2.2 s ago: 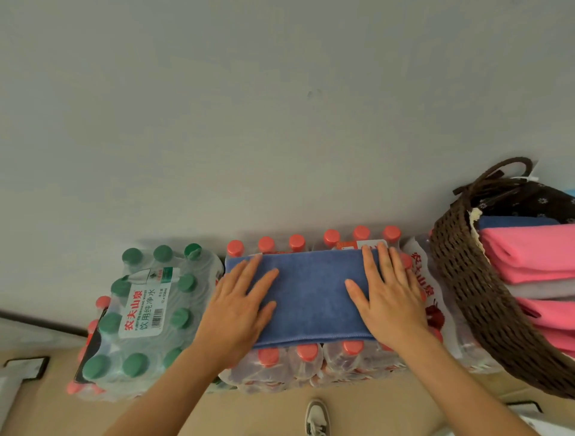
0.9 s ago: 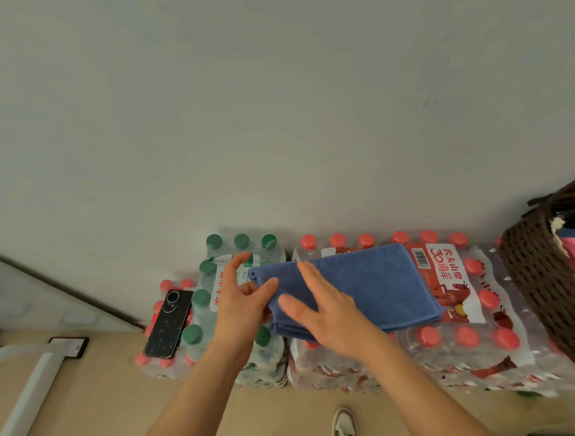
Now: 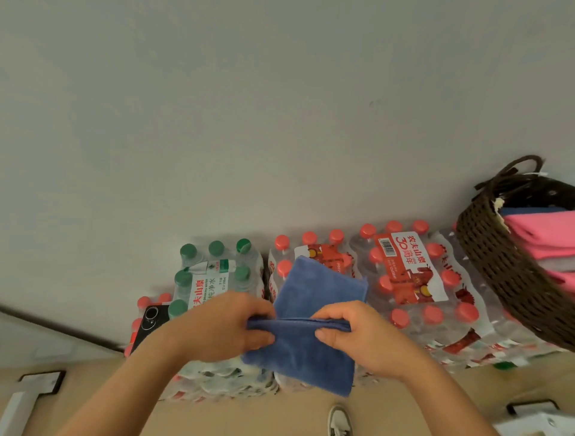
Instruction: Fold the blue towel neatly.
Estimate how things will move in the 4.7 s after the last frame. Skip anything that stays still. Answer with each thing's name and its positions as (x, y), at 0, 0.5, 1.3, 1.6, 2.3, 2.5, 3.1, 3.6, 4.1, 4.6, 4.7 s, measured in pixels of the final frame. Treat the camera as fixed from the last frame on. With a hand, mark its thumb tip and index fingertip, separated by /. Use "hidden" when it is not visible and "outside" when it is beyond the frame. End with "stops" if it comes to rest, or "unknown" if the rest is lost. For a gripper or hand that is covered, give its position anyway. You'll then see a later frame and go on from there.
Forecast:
blue towel: (307, 325) (316, 311) (316, 311) (319, 317) (328, 288) (330, 290) (326, 289) (326, 286) (326, 300) (323, 300) (322, 296)
left hand: (268, 333)/(262, 334) (305, 261)/(301, 261) (310, 262)/(306, 252) (306, 272)/(303, 262) (298, 336)/(302, 326) (321, 291)/(317, 285) (328, 295)/(317, 254) (316, 326)/(317, 307) (308, 330)/(308, 326) (307, 343)/(313, 317) (303, 323)/(306, 307)
right hand: (315, 329)/(310, 335) (344, 275)/(345, 278) (338, 274)/(343, 265) (341, 292)/(356, 290) (357, 339)/(348, 311) (333, 294)/(327, 271) (338, 319)/(344, 285) (336, 335)/(333, 298) (350, 338)/(335, 303) (352, 308)/(341, 307) (349, 297)/(338, 294)

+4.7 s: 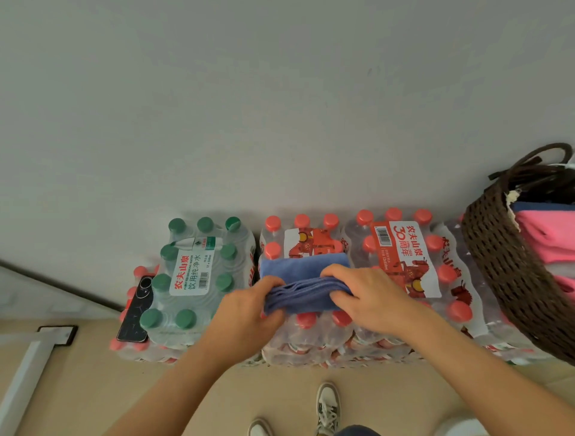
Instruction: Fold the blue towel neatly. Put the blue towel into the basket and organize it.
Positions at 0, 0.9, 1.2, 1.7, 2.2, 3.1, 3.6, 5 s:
blue towel: (304, 283) (302, 272) (302, 272) (303, 259) (300, 258) (302, 257) (305, 274) outside
left hand: (280, 310)/(285, 293) (277, 252)/(269, 243) (282, 283)/(282, 259) (273, 251)/(271, 258) (270, 245)/(264, 253) (301, 280)/(290, 239) (283, 273)/(276, 270) (562, 289)/outside
right hand: (332, 286)/(320, 283) (317, 285)/(317, 262) (337, 286)/(322, 260) (332, 243)/(339, 225) (325, 280)/(308, 252) (320, 260)/(312, 257) (325, 270)/(323, 265) outside

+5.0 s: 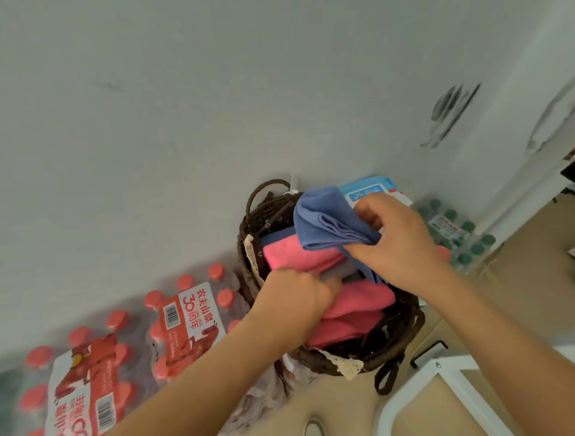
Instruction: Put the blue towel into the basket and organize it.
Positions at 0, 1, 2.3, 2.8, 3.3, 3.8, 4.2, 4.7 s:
blue towel: (332, 223) (325, 294) (340, 299) stops
folded pink towel: (298, 255) (319, 248) (313, 246) (314, 241) (319, 238) (314, 243) stops
left hand: (299, 317)/(324, 292) (303, 255)/(294, 238) (328, 253)/(308, 249) (307, 240)/(304, 225) (337, 268)/(317, 233) (339, 296)/(315, 234) (340, 306)/(321, 244) (334, 300)/(325, 248)
right hand: (344, 243)/(358, 226) (341, 296)/(321, 296) (325, 278)/(317, 212) (323, 274)/(315, 224) (329, 279)/(319, 235) (354, 293)/(335, 233) (371, 243)/(368, 244) (360, 264)/(358, 239)

